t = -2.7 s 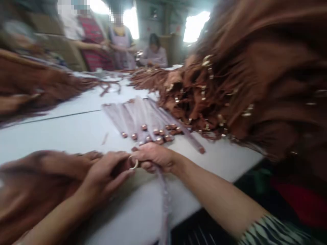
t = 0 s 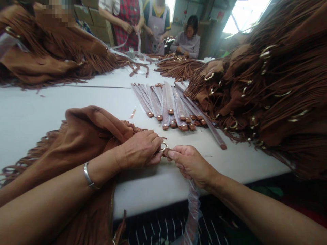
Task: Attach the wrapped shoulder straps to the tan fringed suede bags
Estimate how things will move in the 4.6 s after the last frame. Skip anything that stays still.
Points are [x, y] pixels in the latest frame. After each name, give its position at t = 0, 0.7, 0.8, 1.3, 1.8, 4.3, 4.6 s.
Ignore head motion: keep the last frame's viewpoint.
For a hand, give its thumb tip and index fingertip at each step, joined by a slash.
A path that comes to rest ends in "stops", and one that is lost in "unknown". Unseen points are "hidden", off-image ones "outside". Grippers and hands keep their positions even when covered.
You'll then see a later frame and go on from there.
tan fringed suede bag: [72, 153] [76, 151] [74, 150] [77, 150] [72, 152] outside outside
plastic-wrapped shoulder strap: [193, 212] [192, 211] [189, 212] [190, 213] [185, 211] hidden hidden
left hand: [160, 151]/[160, 146] [162, 156]/[158, 153] [162, 157]/[158, 155] [164, 159]/[157, 155] [162, 162]/[159, 157] unknown
right hand: [165, 150]/[169, 159] [165, 157]/[174, 162] [166, 157]/[173, 160] [167, 158]/[172, 166] [162, 155]/[169, 157] [215, 125]/[211, 128] [214, 129]/[209, 129]

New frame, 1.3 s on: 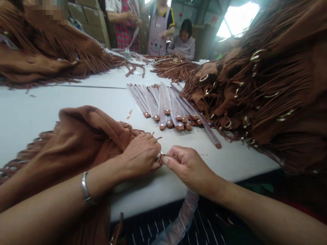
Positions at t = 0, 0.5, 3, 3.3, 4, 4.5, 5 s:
tan fringed suede bag: [69, 153] [64, 155] outside outside [204, 69] [117, 118] [64, 148]
right hand: [163, 158]/[169, 166] [158, 155]/[165, 157] [209, 125]/[205, 128] [208, 129]/[204, 129] [284, 31]/[259, 16] [190, 127]/[176, 126] [203, 126]/[196, 131]

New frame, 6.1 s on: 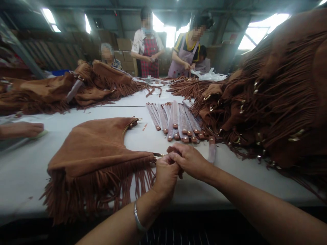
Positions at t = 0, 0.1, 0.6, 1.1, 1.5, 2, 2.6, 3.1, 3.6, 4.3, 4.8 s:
tan fringed suede bag: [97, 157] [97, 157] [97, 157] [97, 157] [102, 149] [101, 147] [99, 141] [97, 147] [97, 151] [93, 147] [95, 150]
plastic-wrapped shoulder strap: [211, 155] [211, 158] [206, 159] [220, 158] [229, 175] [192, 167] [169, 160] [172, 166] [186, 172] [181, 165] [192, 159]
left hand: [183, 160]/[182, 165] [184, 169]/[185, 167] [178, 149]/[176, 151] [174, 161]/[176, 159] [156, 160]/[157, 150] [151, 147]/[154, 143] [147, 142]/[150, 142] [149, 146]/[149, 142] [152, 155]/[151, 150] [151, 150]/[152, 144] [150, 153]/[150, 149]
right hand: [172, 154]/[172, 156] [174, 153]/[173, 156] [183, 164]/[172, 160] [178, 155]/[183, 163] [170, 151]/[174, 156] [166, 140]/[170, 147] [151, 139]/[154, 144] [150, 140]/[155, 144] [153, 145]/[157, 149] [152, 153]/[156, 155] [153, 155]/[159, 162]

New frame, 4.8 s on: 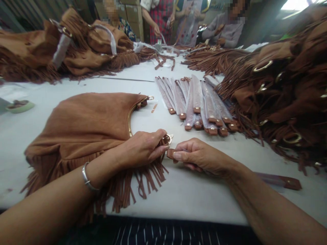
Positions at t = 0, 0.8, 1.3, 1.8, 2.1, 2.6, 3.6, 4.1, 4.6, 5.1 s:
tan fringed suede bag: [87, 140] [83, 138] [84, 139] [84, 139] [83, 139] [85, 138] [78, 146] [72, 146] [65, 148] [67, 147]
plastic-wrapped shoulder strap: [245, 174] [238, 171] [235, 171] [246, 188] [244, 183] [239, 179] [251, 201] [244, 198] [236, 179] [228, 170]
left hand: [165, 148]/[164, 142] [165, 149]/[160, 146] [165, 149]/[158, 147] [165, 150]/[158, 145] [164, 152]/[159, 148] [165, 162]/[158, 155] [170, 158]/[162, 154] [169, 162]/[162, 157] [171, 155]/[164, 152] [167, 163]/[162, 159]
right hand: [172, 154]/[178, 163] [171, 155]/[181, 164] [172, 152]/[180, 161] [170, 148]/[180, 157] [173, 151]/[181, 161] [173, 153]/[178, 161] [175, 165]/[179, 173] [172, 168]/[176, 176] [178, 153]/[184, 158] [174, 161]/[175, 162]

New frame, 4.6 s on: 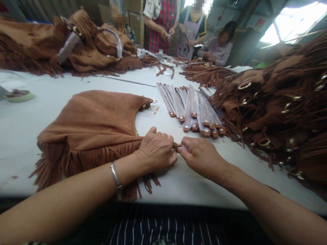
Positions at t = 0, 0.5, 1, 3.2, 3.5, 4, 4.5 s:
tan fringed suede bag: [92, 135] [92, 134] [98, 131] [125, 125] [119, 127] [108, 137] [102, 139]
plastic-wrapped shoulder strap: [225, 167] [219, 160] [208, 158] [236, 152] [213, 151] [233, 157] [247, 180]
left hand: [174, 149]/[167, 147] [170, 156]/[166, 153] [164, 144]/[161, 145] [183, 164]/[176, 159] [184, 168]/[176, 166] [194, 177]/[183, 180] [226, 79]/[209, 104]
right hand: [180, 148]/[184, 153] [176, 155]/[176, 156] [170, 134]/[173, 141] [204, 157]/[197, 144] [244, 174]/[237, 169] [254, 140]/[252, 142] [234, 149]/[221, 152]

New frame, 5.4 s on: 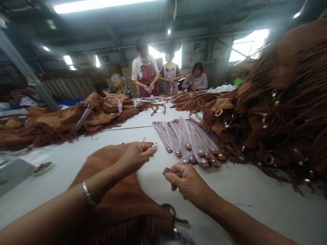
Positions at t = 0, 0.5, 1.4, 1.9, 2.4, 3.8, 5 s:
tan fringed suede bag: [118, 194] [121, 174] [113, 203] [125, 189] [120, 181] [117, 199] [115, 233]
plastic-wrapped shoulder strap: [192, 194] [181, 187] [223, 216] [209, 213] [205, 203] outside outside
left hand: [159, 149]/[154, 158] [156, 141]/[153, 145] [173, 170]/[167, 163] [180, 167]/[175, 162] [180, 170]/[175, 168] [179, 181]/[174, 177] [176, 186]/[173, 182]
right hand: [165, 173]/[166, 178] [168, 176]/[169, 180] [181, 162]/[184, 167] [181, 161]/[183, 164] [179, 158]/[180, 165] [193, 168]/[190, 185] [183, 194]/[189, 198]

